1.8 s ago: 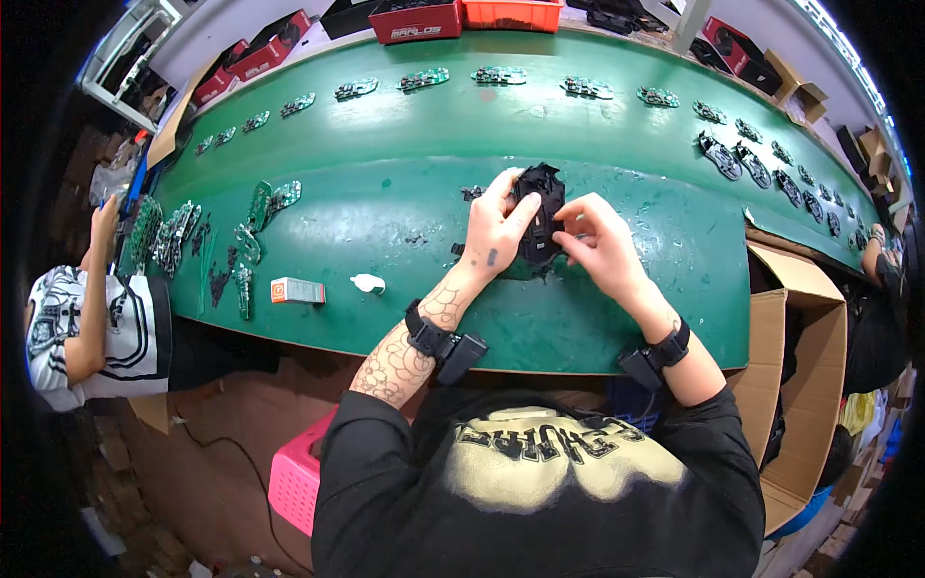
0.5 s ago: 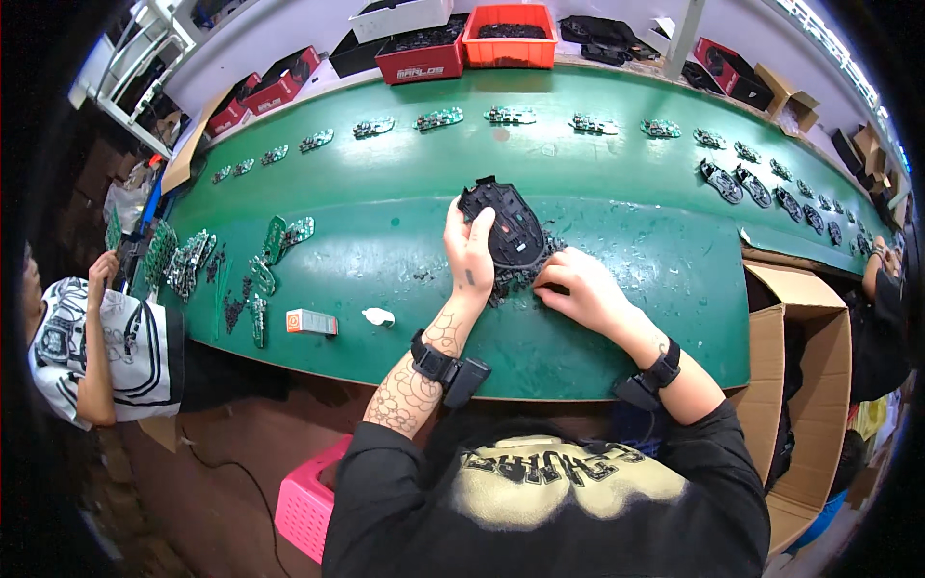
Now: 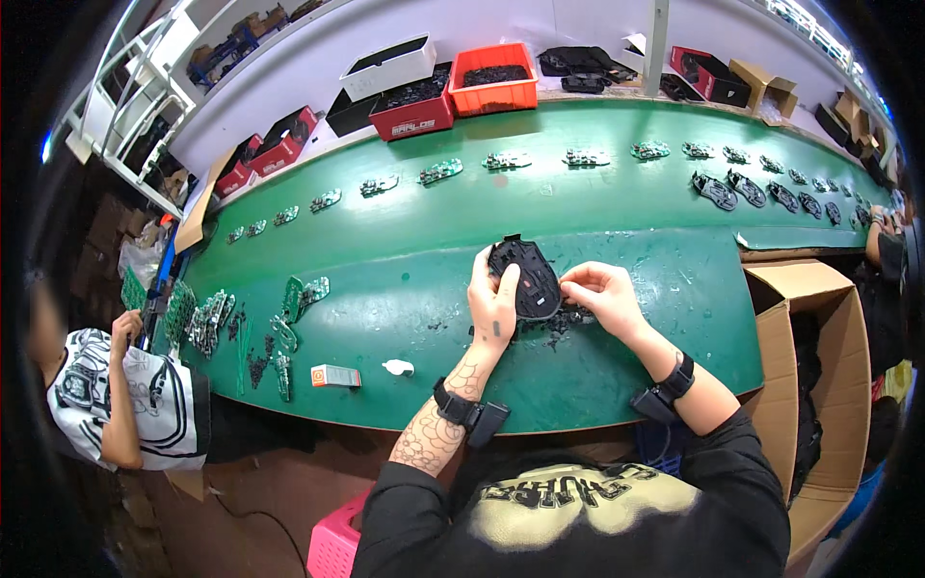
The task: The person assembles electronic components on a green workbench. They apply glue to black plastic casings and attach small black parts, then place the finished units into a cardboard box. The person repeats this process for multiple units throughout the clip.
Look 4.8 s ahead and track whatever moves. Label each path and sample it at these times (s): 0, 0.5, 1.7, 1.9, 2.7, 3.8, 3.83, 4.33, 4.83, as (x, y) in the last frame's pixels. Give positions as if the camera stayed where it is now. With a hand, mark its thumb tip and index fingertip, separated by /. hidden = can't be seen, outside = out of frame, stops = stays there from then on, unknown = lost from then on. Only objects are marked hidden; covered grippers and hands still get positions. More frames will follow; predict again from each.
black plastic mouse casing: (528, 277) (536, 290) (663, 196) (671, 183) (700, 186) stops
black plastic mouse casing: hidden hidden hidden hidden hidden (800, 428) (800, 427) (795, 414) (796, 390)
left hand: (512, 264)/(500, 242) (530, 279)/(515, 255) (520, 271)/(509, 246) (516, 272)/(506, 247) (576, 372)/(586, 372) (576, 382)/(590, 373) (574, 383)/(589, 371) (579, 379)/(588, 376) (572, 378)/(582, 375)
right hand: (565, 287)/(563, 283) (558, 293)/(556, 281) (682, 205)/(675, 205) (701, 201)/(691, 194) (834, 365)/(852, 357) (793, 429)/(811, 440) (789, 426)/(810, 433) (786, 418)/(811, 433) (774, 386)/(798, 398)

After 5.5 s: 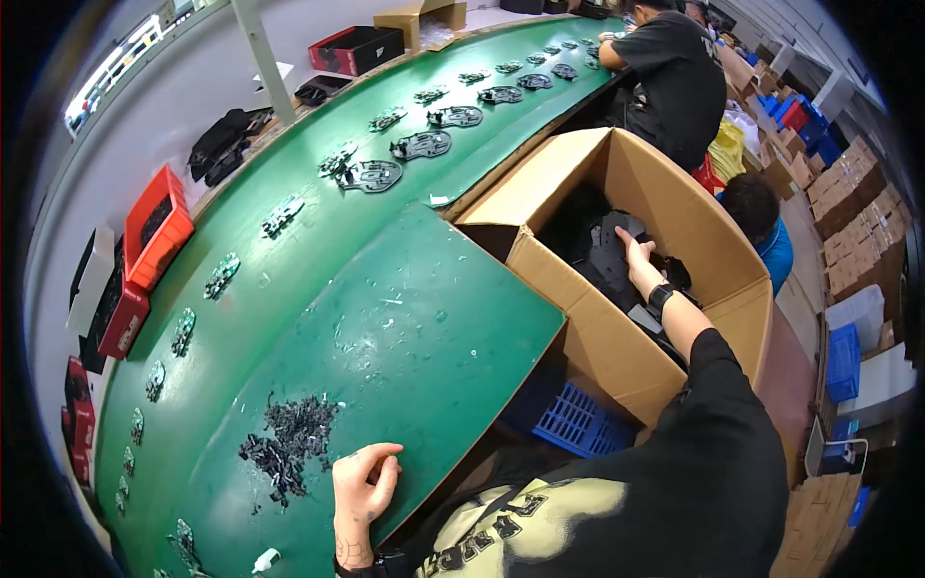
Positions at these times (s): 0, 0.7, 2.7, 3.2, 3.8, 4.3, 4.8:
black plastic mouse casing: hidden hidden hidden hidden (285, 516) (314, 553) (314, 553)
black plastic mouse casing: (616, 243) (610, 224) (719, 227) (530, 316) (448, 381) (408, 489) (446, 479)
left hand: (387, 458)/(393, 450) (388, 455)/(395, 446) (400, 503)/(399, 492) (404, 492)/(364, 443) (309, 507)/(251, 504) (353, 542)/(301, 528) (331, 554)/(290, 554)
right hand: (615, 229)/(643, 241) (599, 221)/(629, 213) (721, 208)/(729, 210) (567, 300)/(534, 292) (452, 367)/(438, 355) (405, 486)/(393, 467) (435, 476)/(418, 459)

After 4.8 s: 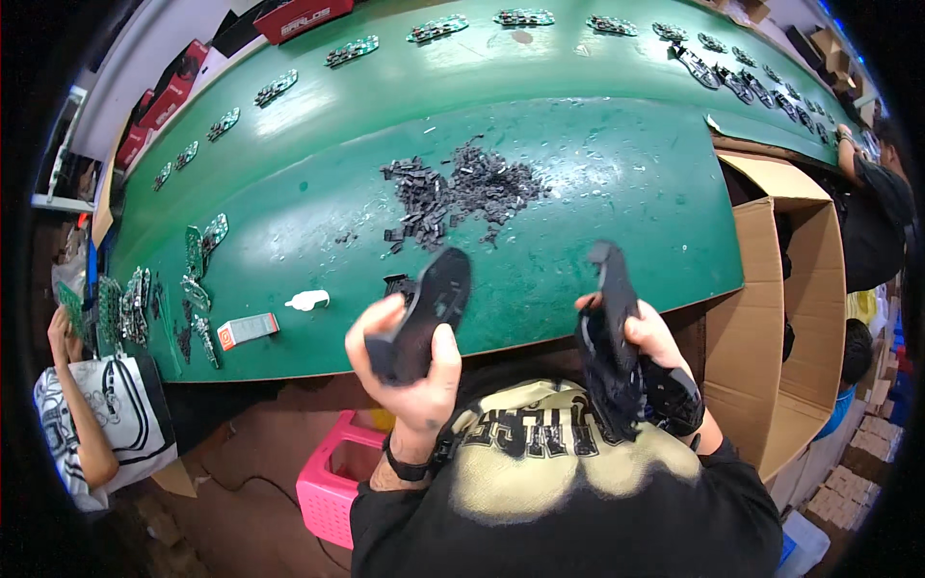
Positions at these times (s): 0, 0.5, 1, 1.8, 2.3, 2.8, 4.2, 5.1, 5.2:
black plastic mouse casing: (426, 315) (501, 305) (479, 279) stops
black plastic mouse casing: hidden hidden (599, 263) (602, 269) (573, 270) (547, 265) stops
black plastic mouse casing: hidden hidden hidden (661, 288) (663, 302) (606, 243) (607, 253) stops
black plastic mouse casing: (614, 332) (639, 228) (713, 230) (695, 211) (715, 231) (639, 248) (667, 233) stops
black plastic mouse casing: hidden (594, 259) (684, 246) (665, 224) (683, 222) stops
small white glue bottle: (308, 301) (308, 301) (308, 301) (308, 301) (308, 301) (308, 301) (310, 302) (422, 357) (417, 358)
left hand: (451, 333)/(401, 302) (542, 335)/(532, 272) (517, 301)/(484, 253) (603, 317)/(628, 281) (573, 305)/(590, 295) (612, 331)/(643, 283) (339, 297)/(320, 289) (422, 370)/(405, 362) (422, 370)/(407, 363)
right hand: (623, 321)/(589, 298) (635, 234)/(633, 217) (706, 238)/(704, 223) (696, 218)/(703, 210) (720, 239)/(719, 234) (631, 265)/(651, 267) (512, 295)/(495, 268) (427, 370)/(427, 340) (423, 370)/(419, 341)

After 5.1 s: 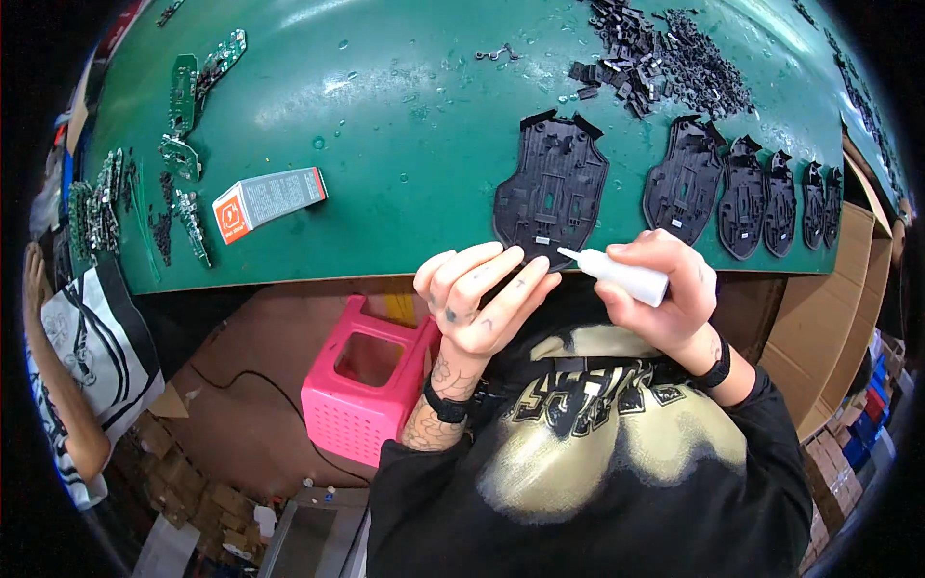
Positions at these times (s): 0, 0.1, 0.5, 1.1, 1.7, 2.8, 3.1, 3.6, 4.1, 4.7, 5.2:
small white glue bottle: (619, 275) (610, 275) (607, 266) (736, 269) (724, 255) (783, 259) (782, 258) (820, 265) (812, 254) (812, 257) (830, 270)
left hand: (547, 277)/(543, 267) (547, 277)/(546, 268) (549, 279)/(548, 271) (611, 330)/(644, 311) (630, 294)/(661, 264) (686, 311)/(720, 277) (686, 308)/(722, 271) (722, 310)/(754, 284) (728, 304)/(756, 272) (728, 303)/(756, 271) (732, 311)/(760, 269)
right hand: (590, 287)/(616, 247) (581, 286)/(606, 245) (575, 280)/(598, 241) (726, 281)/(741, 242) (677, 275)/(716, 235) (749, 241)/(775, 248) (744, 236)/(772, 243) (815, 242)/(819, 259) (794, 226)/(801, 249) (787, 229)/(799, 253) (830, 245)/(829, 265)

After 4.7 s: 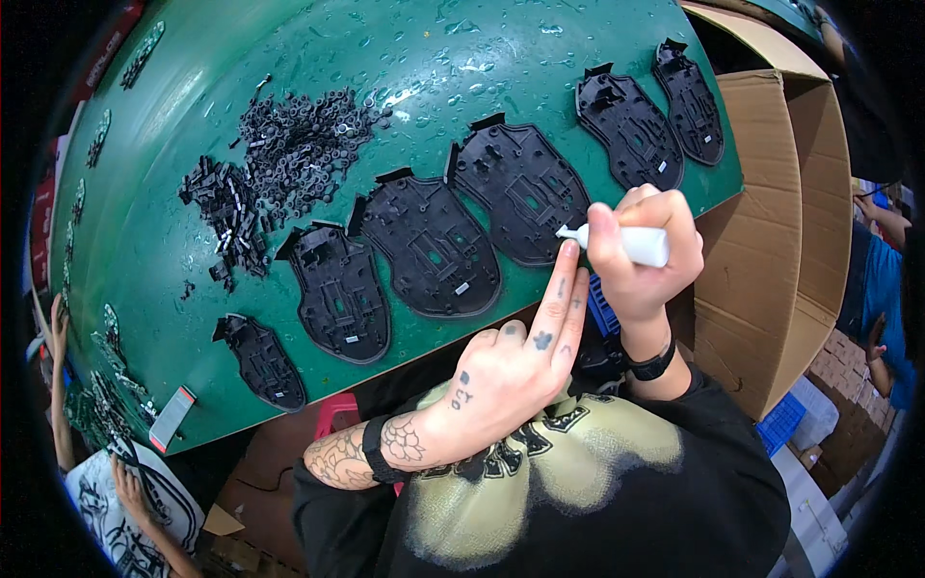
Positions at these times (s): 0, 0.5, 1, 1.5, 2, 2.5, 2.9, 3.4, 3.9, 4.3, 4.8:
small white glue bottle: (623, 243) (699, 222) (716, 176) (708, 175) (712, 170) (748, 149) (744, 150) (746, 149) (773, 160) (616, 246) (219, 323)
left hand: (543, 334)/(570, 278) (551, 341)/(569, 277) (634, 290)/(655, 221) (622, 277)/(644, 211) (620, 277)/(638, 210) (618, 279)/(637, 210) (617, 279)/(637, 213) (617, 280)/(638, 213) (635, 286)/(669, 224) (615, 280)/(613, 192) (232, 306)/(213, 285)
right hand: (578, 210)/(619, 229) (690, 177)/(703, 207) (695, 135)/(715, 171) (685, 132)/(706, 172) (701, 126)/(713, 165) (746, 113)/(751, 147) (735, 108)/(742, 149) (744, 104)/(745, 149) (792, 149)/(777, 156) (636, 168)/(571, 185) (383, 39)/(378, 25)

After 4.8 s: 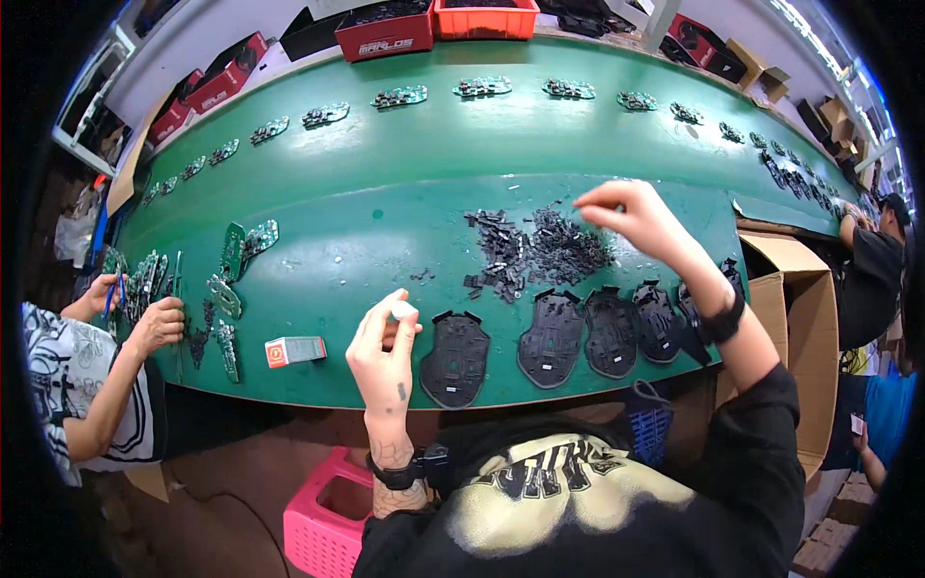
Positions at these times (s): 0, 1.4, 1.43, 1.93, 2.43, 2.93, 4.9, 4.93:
black plastic mouse casing: (455, 360) (481, 386) (484, 388) (491, 380) (500, 378) (493, 388) (624, 314) (630, 312)
left hand: (414, 311)/(404, 289) (473, 379)/(456, 338) (474, 378)/(459, 338) (500, 359)/(477, 306) (503, 358)/(491, 314) (501, 370)/(492, 328) (610, 323)/(594, 259) (613, 321)/(599, 256)
right hand: (590, 218)/(585, 207) (571, 360)/(567, 349) (566, 364)/(563, 354) (552, 402)/(547, 391) (551, 392)/(547, 383) (540, 402)/(544, 386) (629, 296)/(616, 286) (631, 297)/(618, 290)

